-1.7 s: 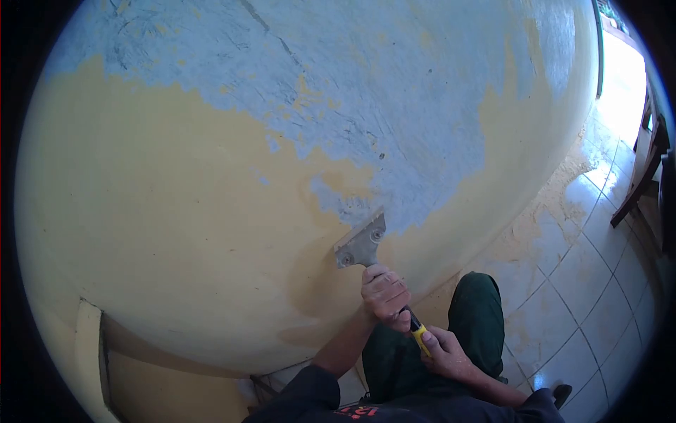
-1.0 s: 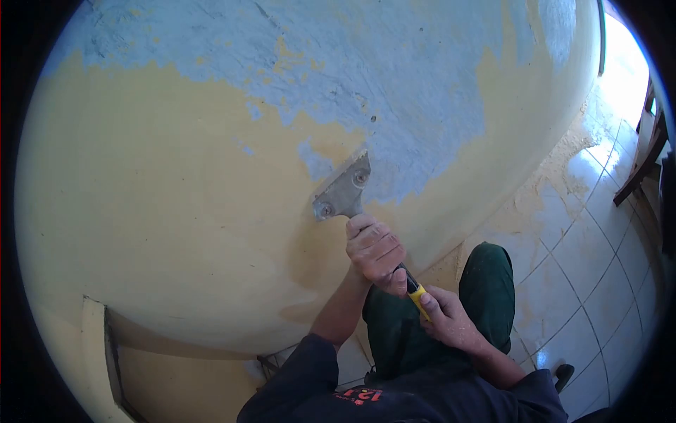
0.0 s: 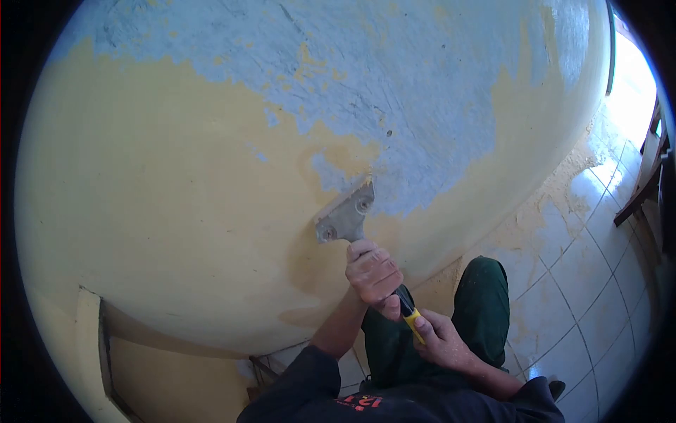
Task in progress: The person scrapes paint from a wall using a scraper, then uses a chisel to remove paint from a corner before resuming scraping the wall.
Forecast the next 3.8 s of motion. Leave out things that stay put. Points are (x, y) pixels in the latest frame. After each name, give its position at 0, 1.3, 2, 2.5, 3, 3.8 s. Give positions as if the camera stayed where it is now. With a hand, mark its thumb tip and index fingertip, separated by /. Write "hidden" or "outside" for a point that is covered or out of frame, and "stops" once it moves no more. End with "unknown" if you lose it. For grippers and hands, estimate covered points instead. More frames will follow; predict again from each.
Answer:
metal paint scraper with black and yellow handle: (377, 265) (367, 264) (364, 264) (416, 262) (413, 252) (420, 251)
left hand: (404, 290)/(395, 276) (396, 291)/(387, 277) (391, 292)/(384, 278) (437, 282)/(423, 276) (430, 269)/(417, 264) (435, 266)/(422, 263)
right hand: (416, 320)/(404, 325) (408, 321)/(394, 325) (409, 321)/(398, 325) (455, 316)/(451, 292) (455, 300)/(451, 278) (457, 297)/(454, 276)

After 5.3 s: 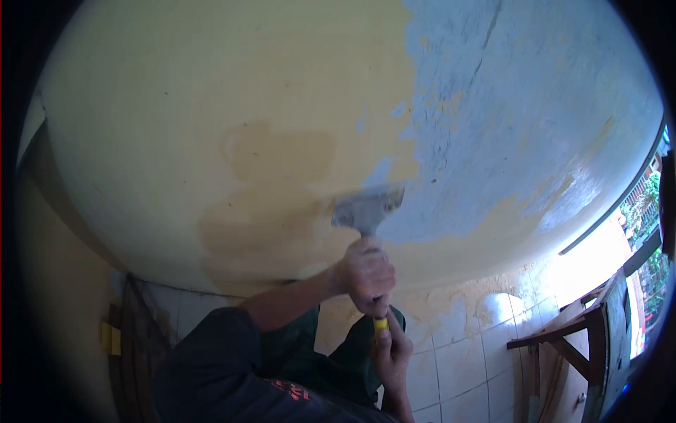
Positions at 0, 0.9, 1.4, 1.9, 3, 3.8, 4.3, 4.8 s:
metal paint scraper with black and yellow handle: (375, 273) (382, 273) (379, 267) (384, 262) (370, 271) (368, 268) (362, 277) (362, 271)
right hand: (384, 327)/(384, 306) (392, 326)/(389, 305) (388, 326)/(388, 304) (392, 323)/(392, 303) (378, 329)/(376, 310) (373, 327)/(373, 308) (367, 331)/(369, 312) (368, 329)/(369, 309)

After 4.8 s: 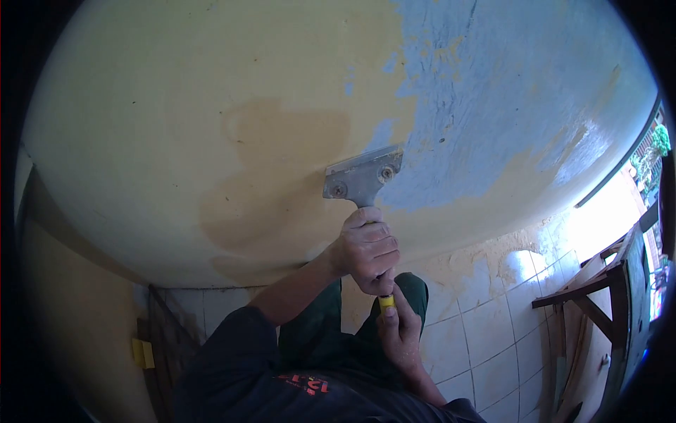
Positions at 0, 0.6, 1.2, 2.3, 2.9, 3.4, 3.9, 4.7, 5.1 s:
metal paint scraper with black and yellow handle: (376, 247) (371, 250) (367, 246) (371, 233) (374, 236) (368, 240) (374, 223) (376, 229) (376, 244)
left hand: (389, 270)/(382, 260) (383, 273)/(376, 263) (380, 272)/(373, 260) (389, 258)/(378, 245) (388, 270)/(377, 259) unknown
right hand: (389, 308)/(388, 286) (383, 309)/(385, 286) (381, 309)/(381, 285) (389, 300)/(387, 275) (389, 304)/(388, 280) (384, 304)/(385, 277) (393, 299)/(393, 272) (390, 300)/(390, 272) (392, 307)/(393, 279)

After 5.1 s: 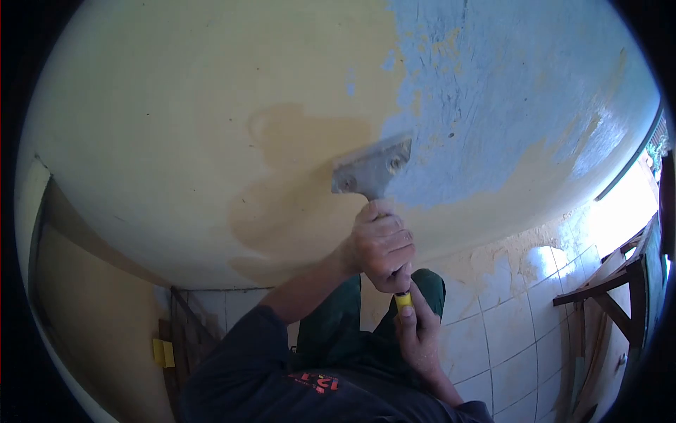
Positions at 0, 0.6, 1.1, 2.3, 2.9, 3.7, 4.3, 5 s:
metal paint scraper with black and yellow handle: (390, 242) (393, 220) (392, 229) (366, 232) (372, 221) (369, 213) (372, 203) (377, 227)
left hand: (406, 262)/(397, 250) (410, 250)/(400, 238) (409, 251)/(397, 239) (384, 261)/(372, 246) (393, 255)/(379, 238) (393, 244)/(382, 226) (395, 243)/(380, 225) (392, 257)/(382, 244)
right hand: (406, 305)/(408, 278) (412, 297)/(411, 270) (409, 297)/(410, 269) (381, 305)/(385, 271) (391, 299)/(392, 263) (386, 296)/(389, 258) (393, 297)/(392, 258) (387, 304)/(390, 271)

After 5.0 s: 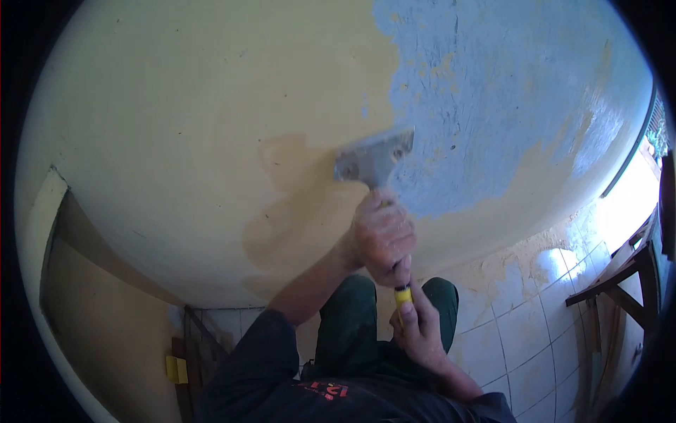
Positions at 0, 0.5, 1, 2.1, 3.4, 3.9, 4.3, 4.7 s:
metal paint scraper with black and yellow handle: (391, 234) (378, 237) (380, 218) (509, 264) outside outside hidden hidden
left hand: (406, 259)/(397, 248) (394, 261)/(384, 249) (395, 249)/(383, 234) (326, 308)/(332, 275) (213, 356)/(222, 357) (270, 393)/(287, 384) unknown
right hand: (404, 304)/(404, 275) (390, 305)/(392, 274) (396, 298)/(399, 265) (493, 305)/(499, 298) outside outside unknown

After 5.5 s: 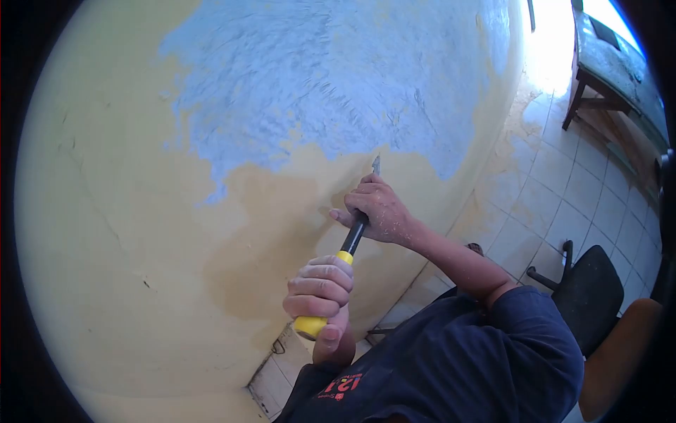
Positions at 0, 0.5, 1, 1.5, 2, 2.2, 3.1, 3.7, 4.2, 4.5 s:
metal paint scraper with black and yellow handle: (353, 239) (361, 219) (363, 212) (359, 215) (364, 212) (366, 209) (375, 211) (388, 213) (412, 251) (439, 278)
left hand: (340, 335)/(335, 309) (376, 314)/(365, 294) (387, 297)/(370, 280) (388, 297)/(367, 286) (401, 296)/(380, 277) (399, 291)/(379, 276) (417, 278)/(394, 269) (434, 276)/(410, 270) (450, 293)/(432, 283) (471, 328)/(460, 313)
right hand: (336, 218)/(366, 216) (338, 216)/(357, 213) (345, 209)/(360, 208) (343, 212)/(357, 211) (350, 209)/(360, 208) (352, 205)/(361, 204) (359, 206)/(370, 204) (365, 205)/(380, 204) (440, 241)/(443, 243) (458, 272)/(449, 284)

